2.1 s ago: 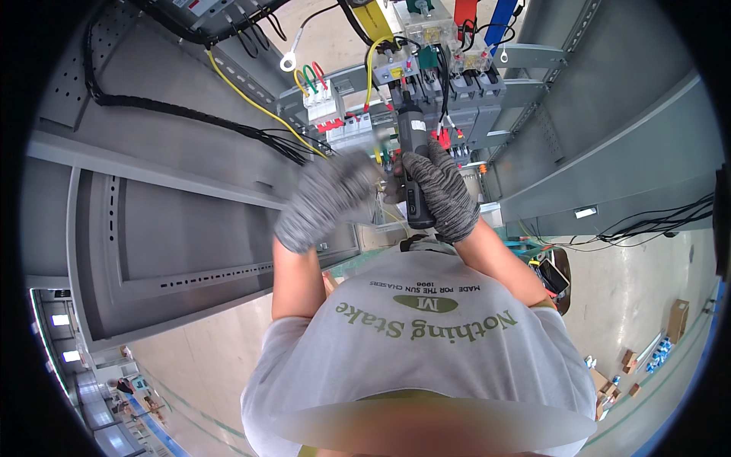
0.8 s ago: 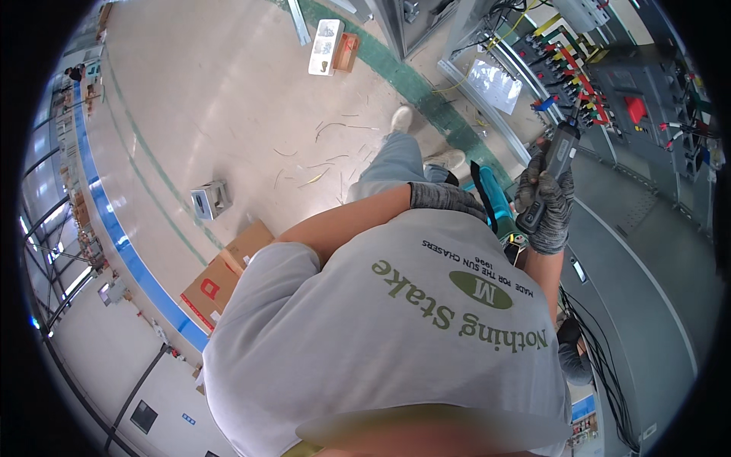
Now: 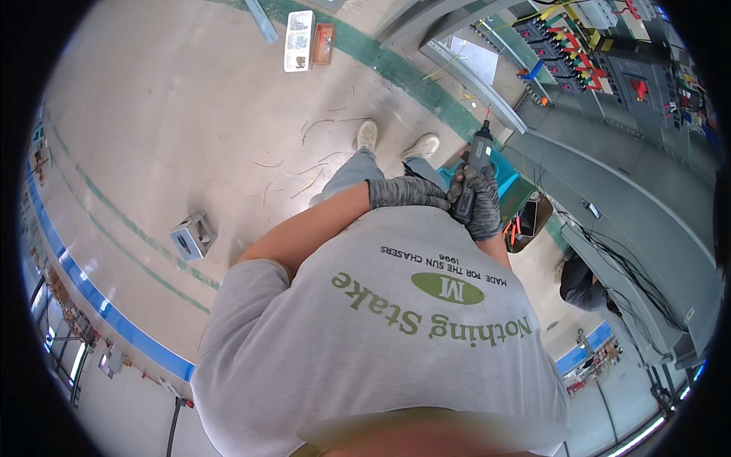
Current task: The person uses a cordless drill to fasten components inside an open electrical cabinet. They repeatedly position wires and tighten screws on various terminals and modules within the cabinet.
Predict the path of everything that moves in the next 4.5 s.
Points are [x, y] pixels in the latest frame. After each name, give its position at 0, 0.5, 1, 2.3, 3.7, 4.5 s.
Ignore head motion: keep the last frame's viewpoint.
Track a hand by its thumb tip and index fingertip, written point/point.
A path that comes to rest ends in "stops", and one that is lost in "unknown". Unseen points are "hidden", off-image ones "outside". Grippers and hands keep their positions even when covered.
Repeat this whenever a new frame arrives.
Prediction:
dark gray cordless screwdriver: [474, 171] [471, 198] [438, 220] [404, 143] [404, 140] [515, 166]
left hand: [433, 208]/[445, 210] [342, 152]/[337, 150] [382, 133]/[379, 129] [403, 24]/[399, 20] [397, 55]/[397, 52] [565, 119]/[557, 115]
right hand: [467, 170]/[465, 154] [465, 195]/[470, 182] [439, 215]/[438, 213] [402, 138]/[401, 141] [403, 136]/[402, 137] [514, 166]/[521, 149]

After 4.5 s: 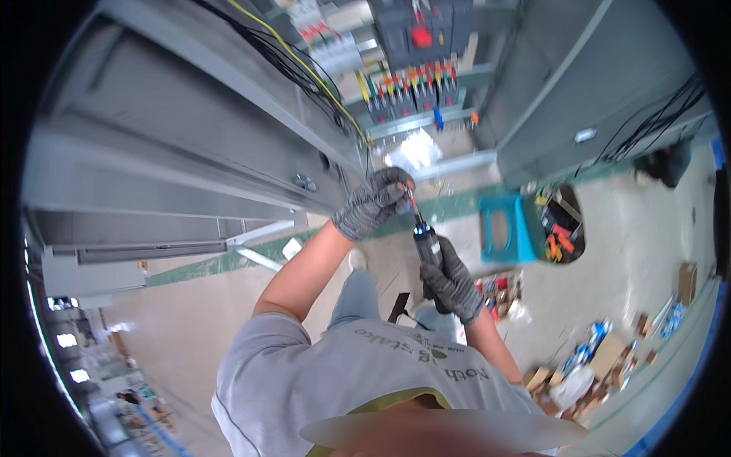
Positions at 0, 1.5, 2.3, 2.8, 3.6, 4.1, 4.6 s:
dark gray cordless screwdriver: [432, 260] [452, 105] [419, 69] [412, 65] [406, 69] [398, 68] [377, 65]
small metal screw: [408, 189] [391, 34] outside outside outside outside outside
left hand: [402, 189]/[406, 186] [382, 30]/[391, 34] outside outside outside outside outside
right hand: [423, 267]/[428, 238] [416, 71]/[403, 18] [379, 19]/[365, 3] [375, 12]/[364, 2] [377, 14]/[369, 4] [372, 13]/[366, 0] [357, 9]/[358, 7]

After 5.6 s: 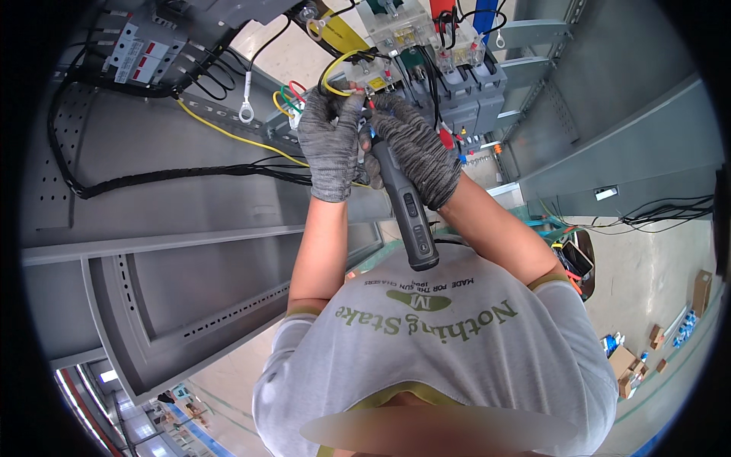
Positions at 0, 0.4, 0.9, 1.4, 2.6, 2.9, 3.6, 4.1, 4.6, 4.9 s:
short yellow wire: [327, 71] [328, 74] [328, 74] [328, 74] [328, 74] [328, 74] [328, 74] [328, 76] [343, 82] [343, 80]
left hand: [359, 95]/[352, 86] [391, 202]/[397, 188] [408, 194]/[421, 201] [411, 198]/[420, 202] [412, 207]/[415, 198] [412, 207]/[416, 200] [423, 214]/[412, 180] [360, 106]/[338, 90] [360, 84]/[350, 68] [360, 80]/[349, 67]
right hand: [373, 118]/[364, 106] [373, 118]/[366, 102] [372, 116]/[366, 101] [373, 118]/[367, 102] [372, 121]/[368, 102] [372, 119]/[368, 104] [414, 187]/[397, 180] [404, 181]/[392, 192] [389, 204]/[383, 180] [384, 202]/[383, 181]

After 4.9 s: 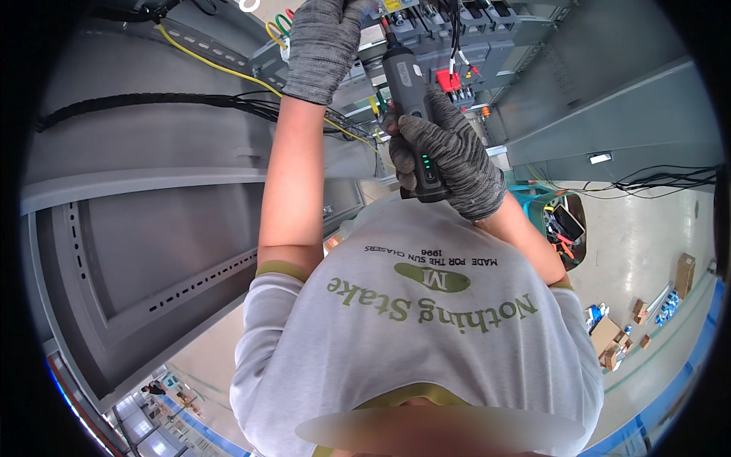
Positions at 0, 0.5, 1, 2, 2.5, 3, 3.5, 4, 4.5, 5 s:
dark gray cordless screwdriver: [415, 117] [413, 117] [413, 116] [413, 113] [409, 110] [409, 112] [415, 106] [412, 112] [480, 176] [506, 174]
left hand: [372, 1]/outside [370, 2]/outside [374, 1]/outside [368, 5]/[360, 0] [375, 7]/outside [378, 8]/[362, 1] [378, 7]/[362, 4] [373, 5]/[356, 1] [359, 13]/[349, 13] [358, 7]/[344, 10]
right hand: [401, 124]/[393, 107] [399, 121]/[395, 105] [409, 113]/[399, 115] [401, 114]/[394, 112] [385, 123]/[405, 77] [389, 128]/[400, 74] [412, 122]/[416, 53] [383, 117]/[387, 71] [467, 192]/[467, 130] [494, 194]/[489, 133]

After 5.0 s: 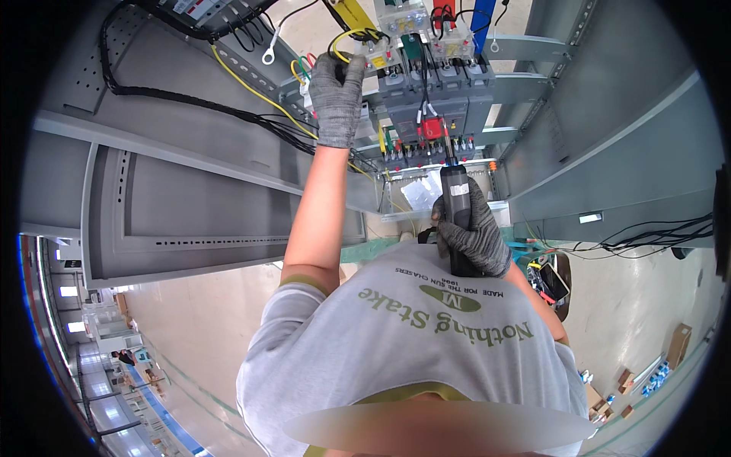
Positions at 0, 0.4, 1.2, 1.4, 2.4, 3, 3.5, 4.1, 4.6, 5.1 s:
dark gray cordless screwdriver: [458, 213] [479, 218] [489, 234] [484, 237] [532, 262] [514, 362] [456, 150] [430, 131] [429, 129] [423, 127]
left hand: [360, 61]/[351, 62] [367, 60]/[353, 63] [361, 112]/[352, 104] [329, 113]/[325, 108] [408, 227]/[409, 222] [425, 191]/[428, 184] [405, 51]/[403, 25] [399, 37]/[393, 11] [398, 39]/[395, 17] [398, 39]/[396, 18]
right hand: [442, 228]/[450, 176] [462, 235]/[466, 189] [478, 244]/[476, 217] [474, 243]/[472, 220] [524, 290]/[525, 230] [524, 407]/[528, 313] [465, 155]/[454, 144] [432, 143]/[420, 129] [433, 140]/[421, 127] [431, 123]/[416, 125]

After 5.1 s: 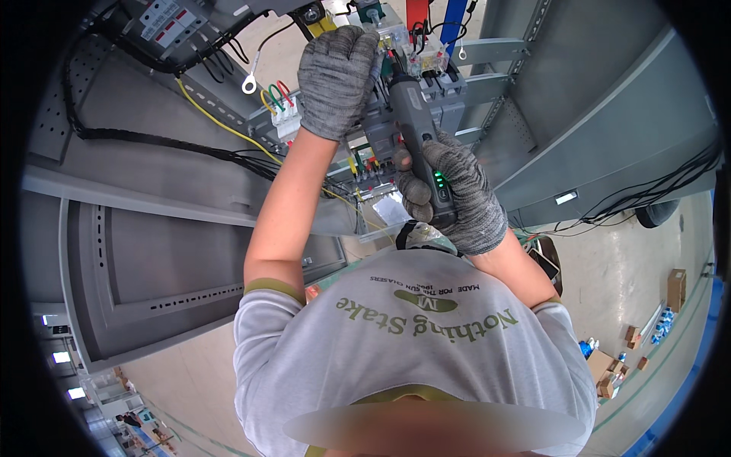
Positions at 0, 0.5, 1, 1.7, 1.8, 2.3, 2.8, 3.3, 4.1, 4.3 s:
dark gray cordless screwdriver: [420, 144] [417, 144] [417, 147] [419, 178] [422, 185] [440, 214] [431, 156] [423, 91] [412, 94] [408, 92]
clear plastic terminal cover: hidden hidden hidden [386, 63] [384, 70] [352, 128] [362, 95] [360, 86] stops
left hand: [372, 57]/[372, 36] [375, 55]/[383, 29] [368, 59]/[390, 24] [366, 76]/[386, 44] [364, 82]/[382, 53] [355, 130]/[346, 125] [373, 94]/[351, 89] [369, 93]/[339, 90] [368, 91]/[346, 94] [368, 92]/[345, 91]
right hand: [429, 139]/[412, 143] [426, 144]/[400, 136] [422, 141]/[406, 140] [426, 191]/[405, 194] [429, 198]/[407, 197] [451, 232]/[431, 201] [423, 184]/[426, 156] [390, 112]/[413, 67] [384, 118]/[399, 79] [380, 114]/[397, 77]

